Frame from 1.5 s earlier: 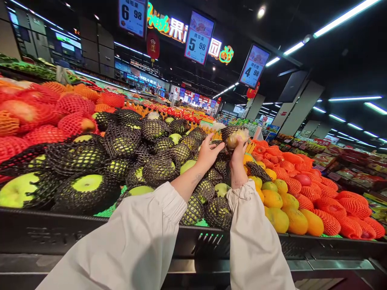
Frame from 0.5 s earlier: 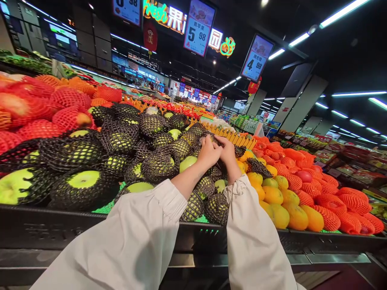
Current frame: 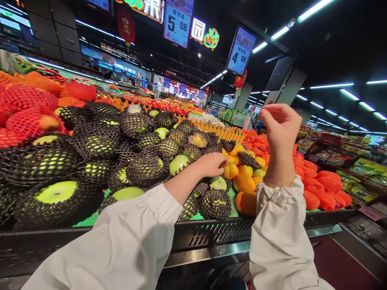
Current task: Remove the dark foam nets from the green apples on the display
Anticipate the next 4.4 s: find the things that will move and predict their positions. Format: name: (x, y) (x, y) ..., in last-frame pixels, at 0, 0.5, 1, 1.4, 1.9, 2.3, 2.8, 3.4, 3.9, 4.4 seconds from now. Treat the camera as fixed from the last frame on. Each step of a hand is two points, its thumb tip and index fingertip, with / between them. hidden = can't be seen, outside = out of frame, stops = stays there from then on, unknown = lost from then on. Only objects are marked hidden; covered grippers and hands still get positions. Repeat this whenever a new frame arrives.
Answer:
dark foam net: (248, 160) (247, 152) (214, 126) (223, 135) (216, 130) (218, 130) (216, 129) (202, 131) (205, 135) (209, 143)
green apple: (161, 133) (161, 133) (161, 133) (161, 133) (165, 131) (168, 131) (172, 128) (182, 124) (187, 130) (190, 136)
left hand: (220, 169)/(224, 167) (219, 189)/(224, 179) (219, 188)/(223, 179) (210, 136)/(206, 140) (161, 138)/(163, 125) (163, 139)/(169, 123) unknown
right hand: (260, 114)/(260, 112) (247, 153)/(247, 152) (227, 122)/(223, 126) (226, 138)/(229, 135) (218, 135)/(218, 143) (219, 135)/(221, 142) (217, 136)/(221, 135) (202, 137)/(202, 136) (197, 140)/(199, 138) (202, 134)/(200, 139)

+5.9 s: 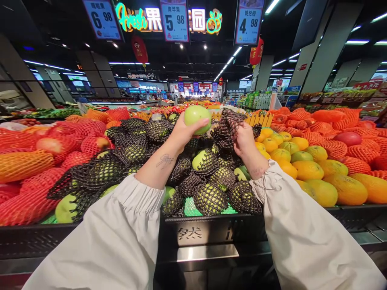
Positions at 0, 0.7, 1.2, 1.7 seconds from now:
dark foam net: (228, 127) (225, 132) (226, 133) (205, 127)
green apple: (197, 120) (200, 119) (211, 131) (205, 128)
left hand: (209, 121)/(200, 113) (202, 111)/(201, 110) (220, 140)/(217, 128) (198, 114)/(205, 123)
right hand: (225, 120)/(230, 127) (212, 130)/(217, 125) (201, 147)/(205, 127) (219, 127)/(215, 127)

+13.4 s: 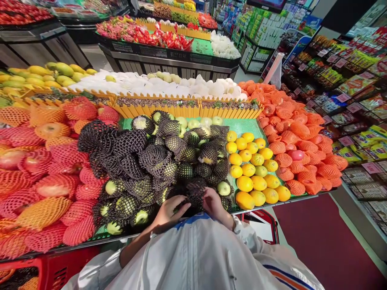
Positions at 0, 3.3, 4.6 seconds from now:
dark foam net: (195, 192) (189, 110) (187, 113)
green apple: (195, 194) (189, 111) (187, 114)
dark foam net: (219, 133) hidden (213, 144)
left hand: (188, 203)/(188, 206) (180, 192)/(184, 188) (172, 211)/(179, 209)
right hand: (201, 193)/(202, 197) (189, 117)/(190, 115) (204, 151)/(202, 145)

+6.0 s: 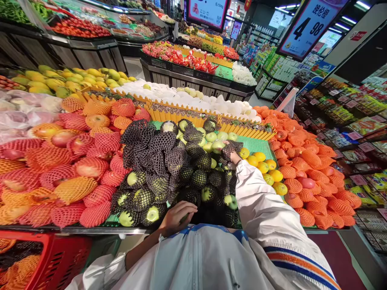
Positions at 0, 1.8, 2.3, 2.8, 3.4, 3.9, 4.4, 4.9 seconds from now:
dark foam net: (230, 151) (212, 208) (209, 209) (194, 203) (194, 209) (194, 206) (195, 205) (212, 198)
green apple: hidden hidden (204, 197) (192, 193) (193, 196) (192, 197) (196, 208) (214, 200)
left hand: (191, 212)/(198, 212) (203, 219)/(193, 215) (196, 195)/(195, 194) (183, 187)/(194, 191) (180, 188)/(193, 190) (180, 189)/(190, 199) (188, 195)/(194, 207) (198, 204)/(203, 206)

